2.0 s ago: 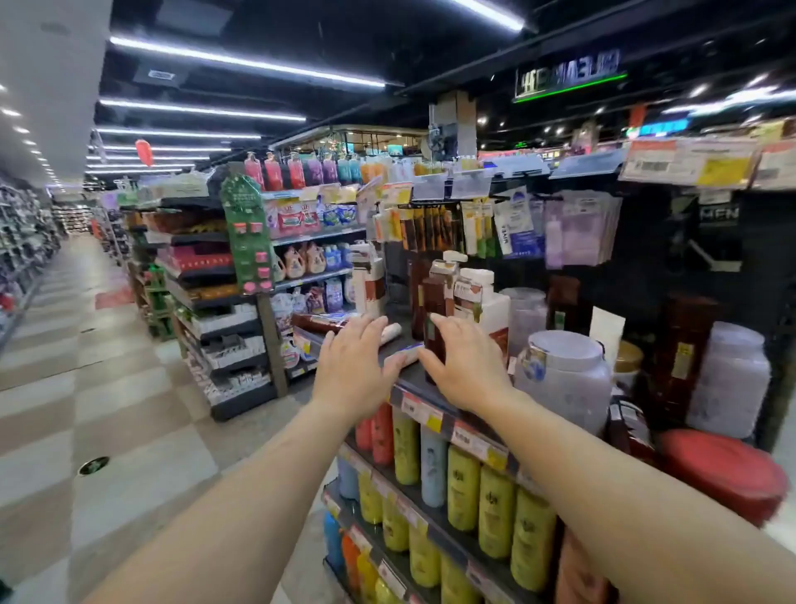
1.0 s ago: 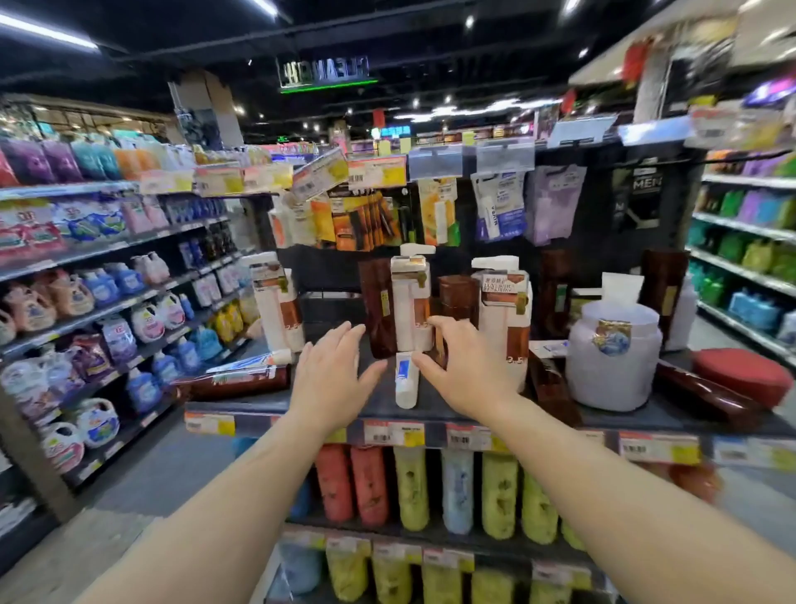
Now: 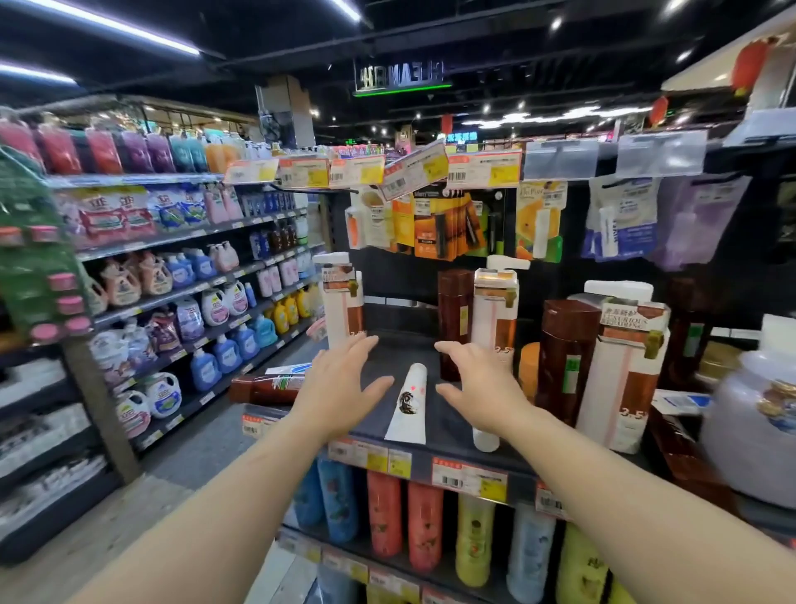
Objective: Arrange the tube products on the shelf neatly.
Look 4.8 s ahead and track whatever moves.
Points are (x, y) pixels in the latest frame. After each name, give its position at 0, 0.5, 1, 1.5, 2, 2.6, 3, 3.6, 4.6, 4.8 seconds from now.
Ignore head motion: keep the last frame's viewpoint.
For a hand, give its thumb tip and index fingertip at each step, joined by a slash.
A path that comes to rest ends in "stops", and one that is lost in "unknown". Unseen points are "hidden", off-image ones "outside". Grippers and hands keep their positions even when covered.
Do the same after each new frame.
brown bottle with green sticker: (271, 391) (271, 391) (278, 387) (318, 358) (355, 334) (446, 335) (438, 338) stops
white tube with woman's portrait: (409, 403) (409, 403) (409, 403) (409, 403) (409, 403) (409, 403) (409, 403) (409, 403) (376, 353) (367, 357)
left hand: (391, 373)/(375, 330) (322, 362)/(322, 321) (301, 378)/(311, 326) (312, 342)/(315, 301) (355, 339)/(365, 312) (460, 349)/(457, 317) (444, 359)/(443, 321) (411, 373)/(415, 343) (384, 365)/(371, 344) (376, 369)/(363, 349)
right hand: (436, 379)/(435, 334) (336, 386)/(348, 345) (315, 404)/(320, 370) (352, 392)/(363, 358) (338, 381)/(373, 357) (432, 376)/(451, 350) (432, 381)/(439, 354) (438, 372)/(454, 353) (365, 393)/(376, 367) (354, 390)/(361, 376)

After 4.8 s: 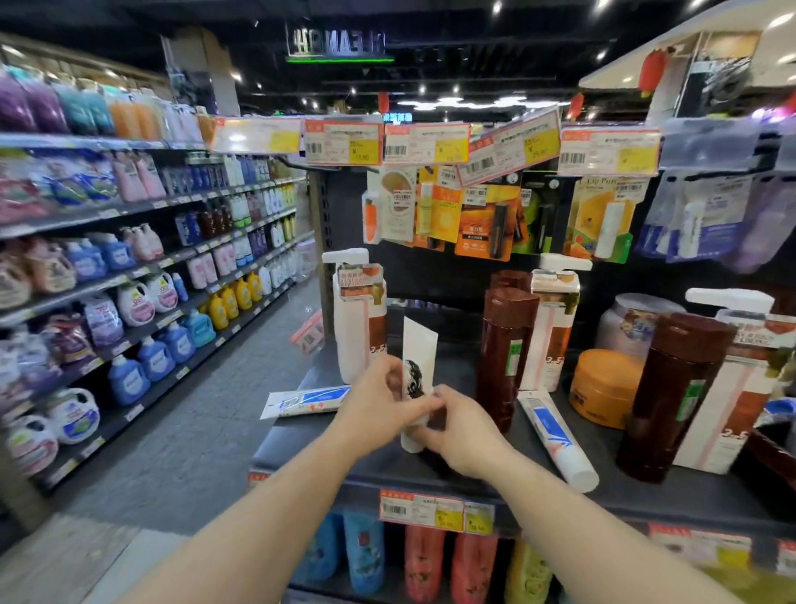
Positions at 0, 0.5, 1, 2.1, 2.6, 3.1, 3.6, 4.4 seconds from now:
white pump bottle: (359, 318) (359, 318) (357, 320) (338, 341) (461, 371) (515, 390) (567, 396) (562, 367)
white tube with woman's portrait: (556, 438) (556, 438) (556, 438) (556, 438) (551, 426) (628, 349) (688, 315) (671, 337)
left hand: (442, 401)/(415, 374) (359, 351)/(334, 324) (374, 348)/(345, 317) (355, 384)/(338, 333) (499, 433)/(443, 359) (544, 438)/(490, 380) (609, 444)/(548, 382) (569, 421)/(547, 407)
right hand: (406, 427)/(414, 408) (414, 422)/(412, 391) (403, 419)/(403, 388) (422, 397)/(454, 366) (547, 445)/(565, 422) (613, 379)/(648, 343) (615, 364)/(644, 316) (598, 391)/(627, 341)

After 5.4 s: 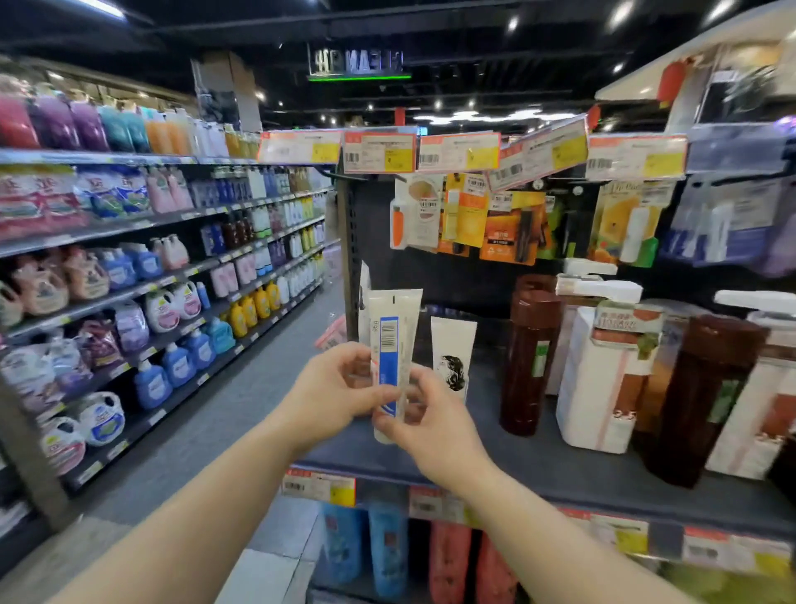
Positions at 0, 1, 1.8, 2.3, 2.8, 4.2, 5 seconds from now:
white tube with woman's portrait: (391, 361) (382, 373) (384, 373) (383, 359) (376, 345) stops
white tube with woman's portrait: hidden (361, 381) (370, 355) (359, 339) (383, 336) (388, 340) (334, 313)
white tube with woman's portrait: (364, 299) (364, 299) (364, 299) (364, 299) (364, 299) (356, 304) (331, 282)
left hand: (394, 396)/(393, 370) (335, 364)/(347, 370) (368, 343)/(377, 310) (356, 354)/(359, 339) (369, 368)/(381, 350) (378, 353)/(380, 329) (368, 373)/(373, 347)
right hand: (378, 417)/(385, 370) (368, 414)/(385, 397) (362, 406)/(381, 384) (362, 392)/(382, 376) (362, 379)/(376, 359) stops

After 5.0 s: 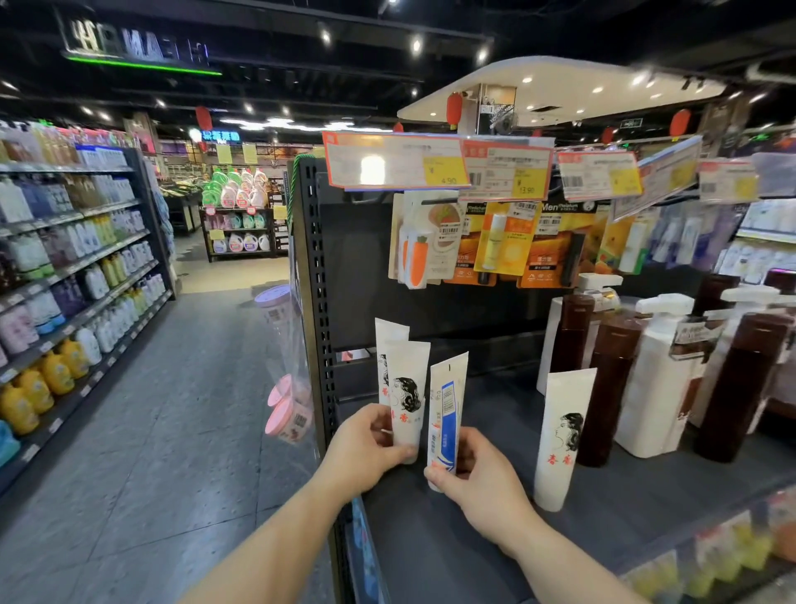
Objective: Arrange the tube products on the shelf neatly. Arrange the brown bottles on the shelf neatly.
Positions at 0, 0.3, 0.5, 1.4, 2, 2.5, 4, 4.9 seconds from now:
white tube with woman's portrait: (562, 437) (562, 437) (562, 437) (562, 437) (531, 442) (463, 460) (406, 468) (406, 468)
white tube with woman's portrait: (445, 420) (445, 422) (440, 425) (423, 429) (419, 428) (419, 427) (415, 417) (415, 417)
white tube with woman's portrait: (407, 399) (405, 378) stops
left hand: (414, 454)/(404, 417) (373, 428)/(367, 405) (376, 432)/(373, 413) (425, 475)/(428, 442) (431, 490)/(422, 449) (427, 489)/(407, 448) (709, 475)/(684, 441) outside
right hand: (424, 470)/(436, 437) (427, 471)/(438, 435) (417, 482)/(434, 444) (432, 492)/(439, 456) (526, 506)/(531, 480) (463, 536)/(467, 491) (679, 471)/(677, 447) outside

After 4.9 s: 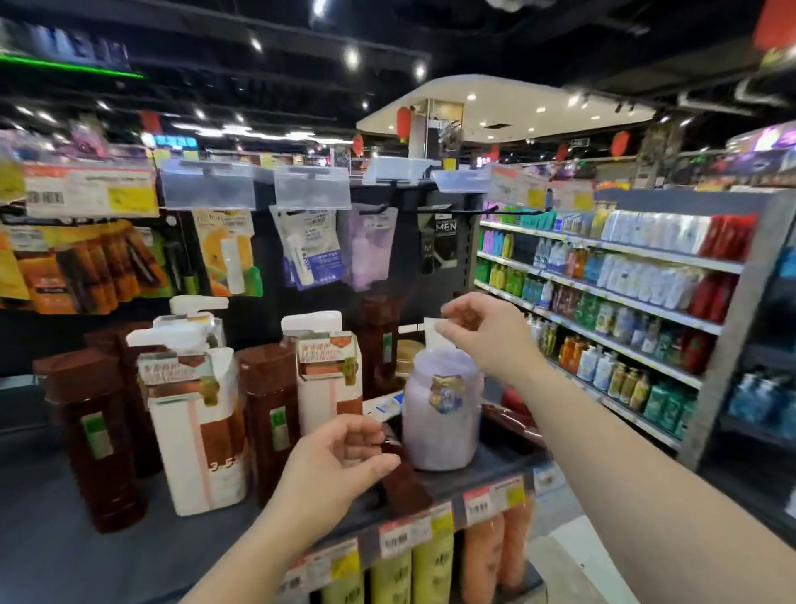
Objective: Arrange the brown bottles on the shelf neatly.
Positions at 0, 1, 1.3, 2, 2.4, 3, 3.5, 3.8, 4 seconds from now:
white tube with woman's portrait: (439, 336) (412, 309) (366, 398) (165, 482) outside outside outside outside outside
left hand: (391, 467)/(380, 434) (399, 396)/(362, 342) (377, 417)/(368, 381) (182, 497)/(174, 461) outside outside outside outside outside
right hand: (436, 322)/(441, 314) (418, 254)/(414, 258) (369, 328)/(365, 334) (218, 465)/(197, 421) outside outside outside outside outside

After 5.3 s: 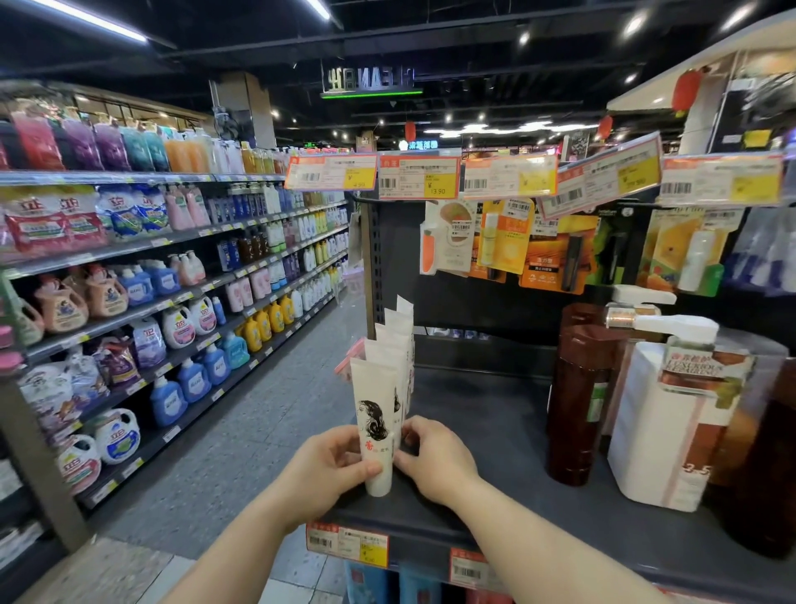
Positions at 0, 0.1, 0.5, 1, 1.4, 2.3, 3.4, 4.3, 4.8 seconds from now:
brown bottle with green sticker: (581, 405) (581, 405) (581, 405) (581, 405) (579, 392) (523, 387) (612, 436) (556, 373) (554, 372)
white tube with woman's portrait: (391, 356) (391, 356) (391, 358) (394, 397) stops
brown bottle with yellow-green sticker: (581, 315) (581, 315) (581, 315) (581, 315) (581, 315) (581, 315) (578, 335) (500, 367) (500, 366)
left hand: (377, 468)/(385, 436) (379, 464)/(385, 434) (378, 479)/(374, 439) (518, 465)/(497, 421) (614, 456)/(576, 409) (552, 439)/(523, 401) (587, 394)/(566, 400) (513, 413)/(486, 367) (511, 428)/(482, 389)
right hand: (386, 446)/(394, 431) (386, 446)/(394, 431) (390, 459)/(397, 428) (522, 490)/(525, 467) (633, 532)/(636, 504) (554, 480)/(551, 433) (577, 491)/(591, 429) (541, 420)/(561, 395) (540, 424)/(560, 402)

